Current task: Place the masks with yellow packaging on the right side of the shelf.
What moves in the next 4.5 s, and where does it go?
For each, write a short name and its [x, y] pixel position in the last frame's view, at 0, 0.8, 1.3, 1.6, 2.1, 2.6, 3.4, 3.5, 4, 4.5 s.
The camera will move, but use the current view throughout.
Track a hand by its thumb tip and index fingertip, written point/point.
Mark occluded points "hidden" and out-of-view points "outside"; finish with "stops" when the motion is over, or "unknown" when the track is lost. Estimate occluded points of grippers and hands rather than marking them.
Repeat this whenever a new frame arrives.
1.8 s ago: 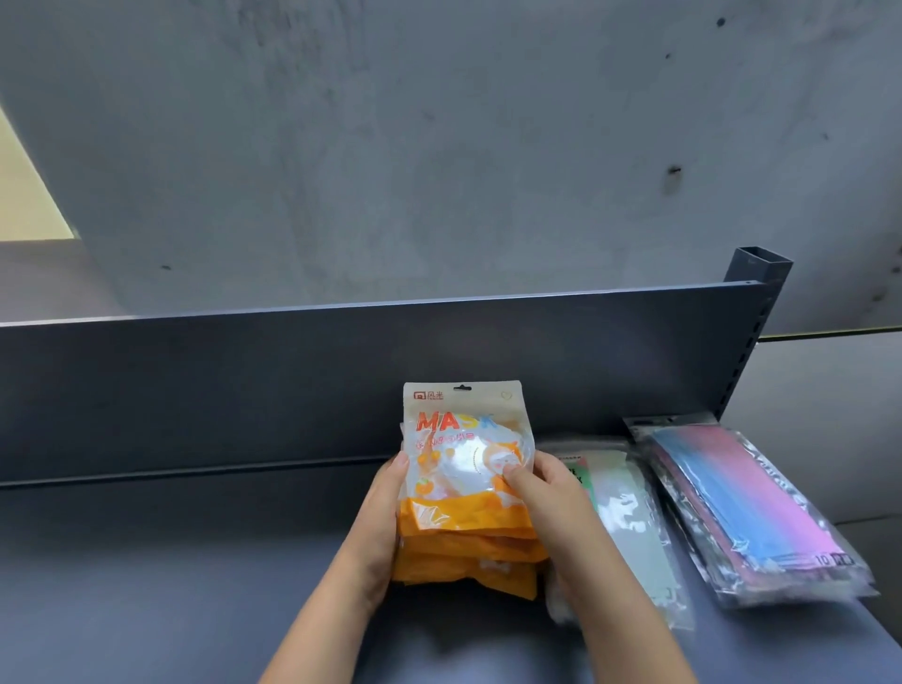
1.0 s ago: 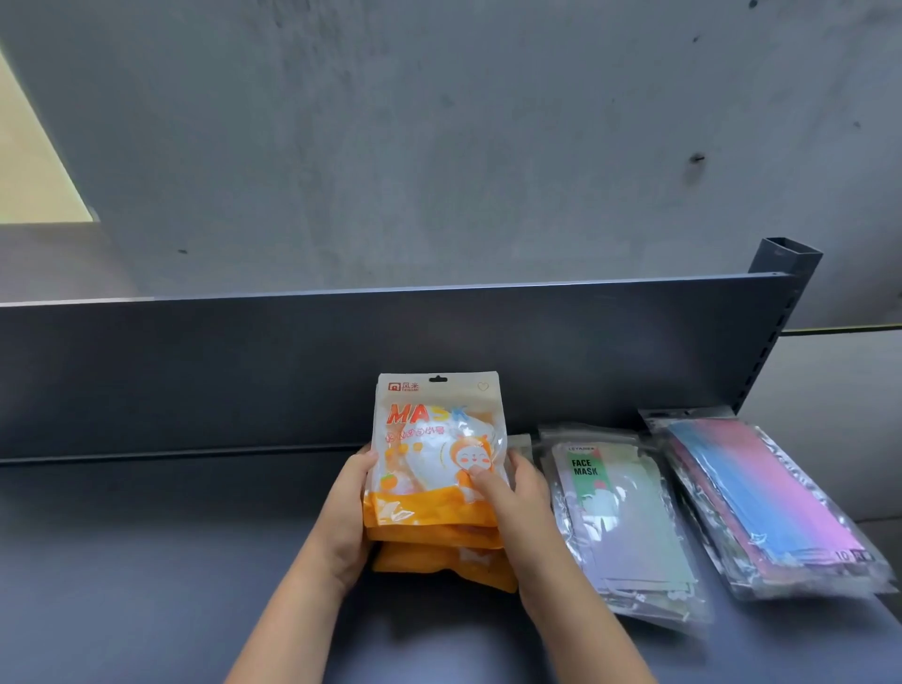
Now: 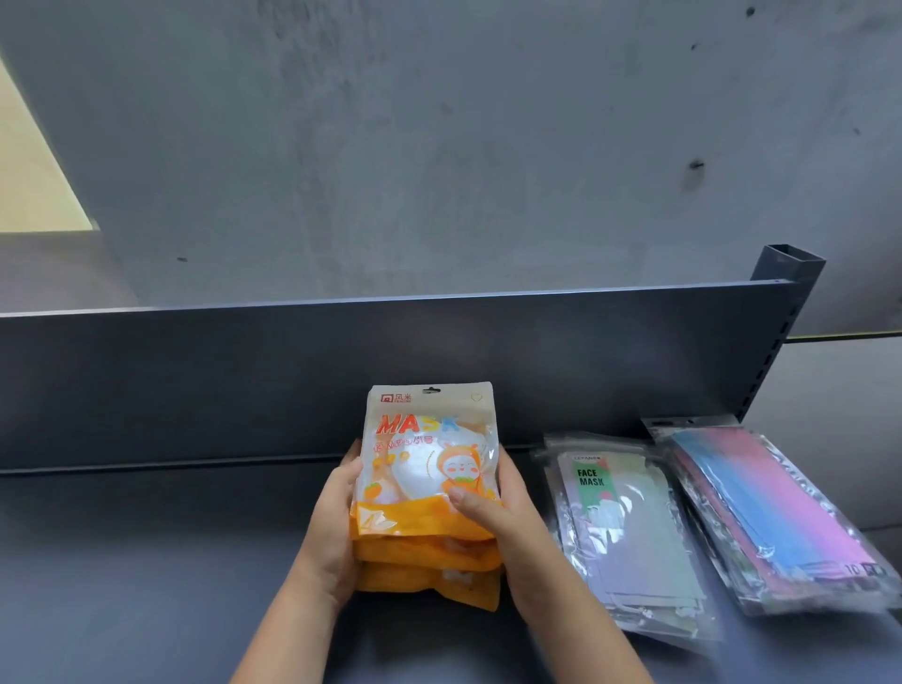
stack of yellow mask packs: [428, 491] [429, 494] [424, 494] [414, 495] [410, 498] [394, 498] [403, 498] stops
stack of pastel mask packs with green label: [626, 536] [626, 536] [626, 536] [626, 536] [626, 536] [626, 536] [626, 536] [626, 536] [612, 534] [585, 529]
left hand: [367, 455]/[407, 448] [373, 443]/[400, 445] [358, 440]/[401, 450] [362, 427]/[412, 444] [365, 424]/[409, 439] [357, 436]/[387, 444] [396, 433]/[371, 379] [429, 436]/[402, 387] [608, 494]/[607, 467] [569, 522]/[573, 475]
right hand: [445, 497]/[462, 444] [484, 447]/[463, 447] [488, 452]/[456, 454] [459, 443]/[441, 455] [457, 453]/[439, 458] [447, 445]/[421, 458] [439, 450]/[475, 399] [457, 458]/[489, 408] [621, 506]/[635, 507] [618, 532]/[623, 489]

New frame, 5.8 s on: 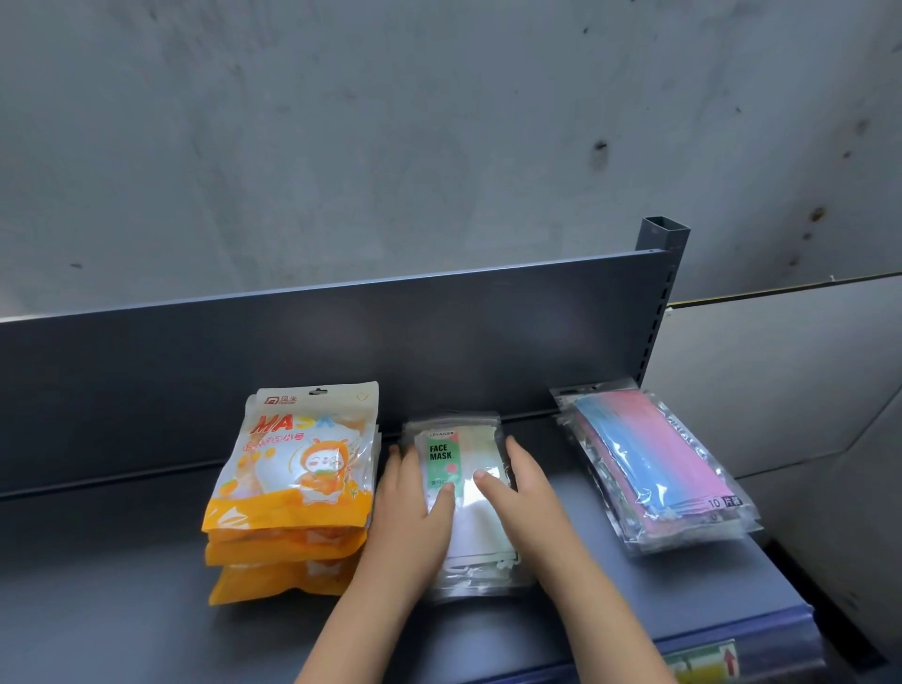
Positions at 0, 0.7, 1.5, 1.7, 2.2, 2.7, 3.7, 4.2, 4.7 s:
stack of pink-blue mask packs: [655, 463] [655, 463] [655, 463] [644, 461] [622, 465] [616, 466] [625, 468] [624, 467] [631, 468]
left hand: [444, 482]/[428, 446] [481, 477]/[452, 427] [579, 426]/[568, 412] [598, 419]/[560, 418] [594, 444]/[558, 417] [580, 458]/[580, 425] [588, 428]/[544, 418] stops
right hand: [481, 475]/[495, 437] [504, 469]/[515, 421] [711, 426]/[698, 395] [686, 430]/[674, 412] [643, 435]/[637, 401] [644, 455]/[619, 420] [667, 422]/[638, 393] [662, 426]/[639, 402] [656, 431]/[637, 411]

